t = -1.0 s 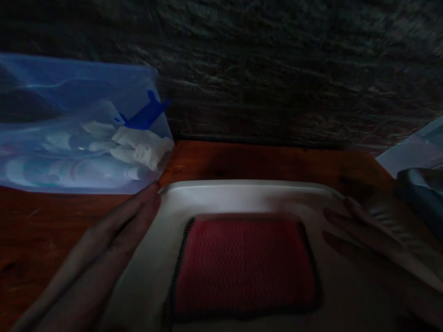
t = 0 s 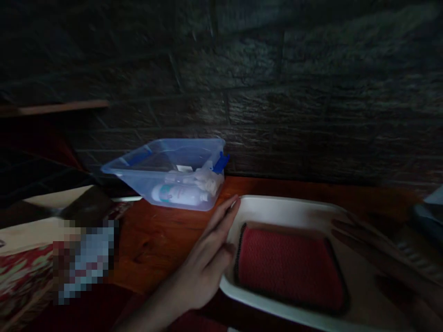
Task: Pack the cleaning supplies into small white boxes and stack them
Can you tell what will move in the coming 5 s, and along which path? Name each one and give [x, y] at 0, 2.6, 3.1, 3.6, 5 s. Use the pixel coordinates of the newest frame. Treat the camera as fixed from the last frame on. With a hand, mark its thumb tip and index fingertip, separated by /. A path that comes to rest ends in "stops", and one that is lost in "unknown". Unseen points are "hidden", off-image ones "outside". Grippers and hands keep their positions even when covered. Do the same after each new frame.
left hand: [228, 243]/[239, 204] [173, 184]/[187, 181] [175, 183]/[187, 181] unknown

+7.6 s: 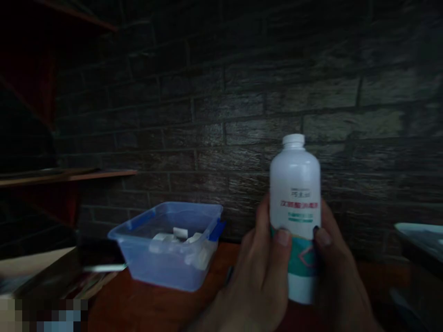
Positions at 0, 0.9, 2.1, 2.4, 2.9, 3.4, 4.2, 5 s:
white disinfectant bottle with teal label: [296, 221] [296, 225] [294, 212] [299, 207] [294, 207] [283, 191] [275, 204] [271, 207]
left hand: [286, 228]/[272, 198] [279, 232]/[261, 205] [299, 237]/[271, 190] [310, 260]/[282, 185] [307, 241]/[279, 189] [281, 222]/[262, 186] [264, 209]/[258, 195] [268, 206]/[262, 196]
right hand: [319, 227]/[309, 191] [330, 233]/[307, 188] [314, 231]/[309, 185] [317, 227]/[315, 185] [313, 236]/[313, 184] [296, 245]/[287, 198] [294, 248]/[280, 198] [278, 256]/[280, 200]

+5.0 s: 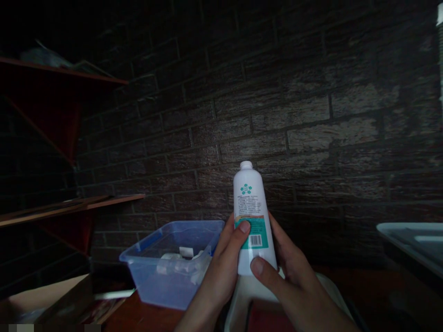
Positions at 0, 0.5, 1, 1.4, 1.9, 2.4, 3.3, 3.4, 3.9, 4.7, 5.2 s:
white disinfectant bottle with teal label: [253, 219] [250, 223] [251, 221] [249, 226] [252, 221] [251, 223] [246, 223] [244, 219] [245, 232] [246, 221] [242, 224]
left hand: [247, 219]/[248, 210] [260, 229]/[253, 212] [261, 228]/[250, 208] [261, 235]/[251, 211] [255, 228]/[253, 212] [243, 219]/[248, 208] [241, 219]/[241, 208] [245, 217]/[239, 207] [238, 217]/[246, 214] [262, 223]/[255, 216] [255, 225]/[246, 212]
right hand: [255, 262]/[262, 213] [249, 274]/[261, 210] [247, 271]/[266, 207] [254, 267]/[263, 211] [249, 269]/[255, 216] [254, 260]/[252, 221] [253, 266]/[255, 216] [250, 268]/[259, 214] [254, 270]/[259, 218] [256, 262]/[262, 211] [254, 271]/[250, 225]

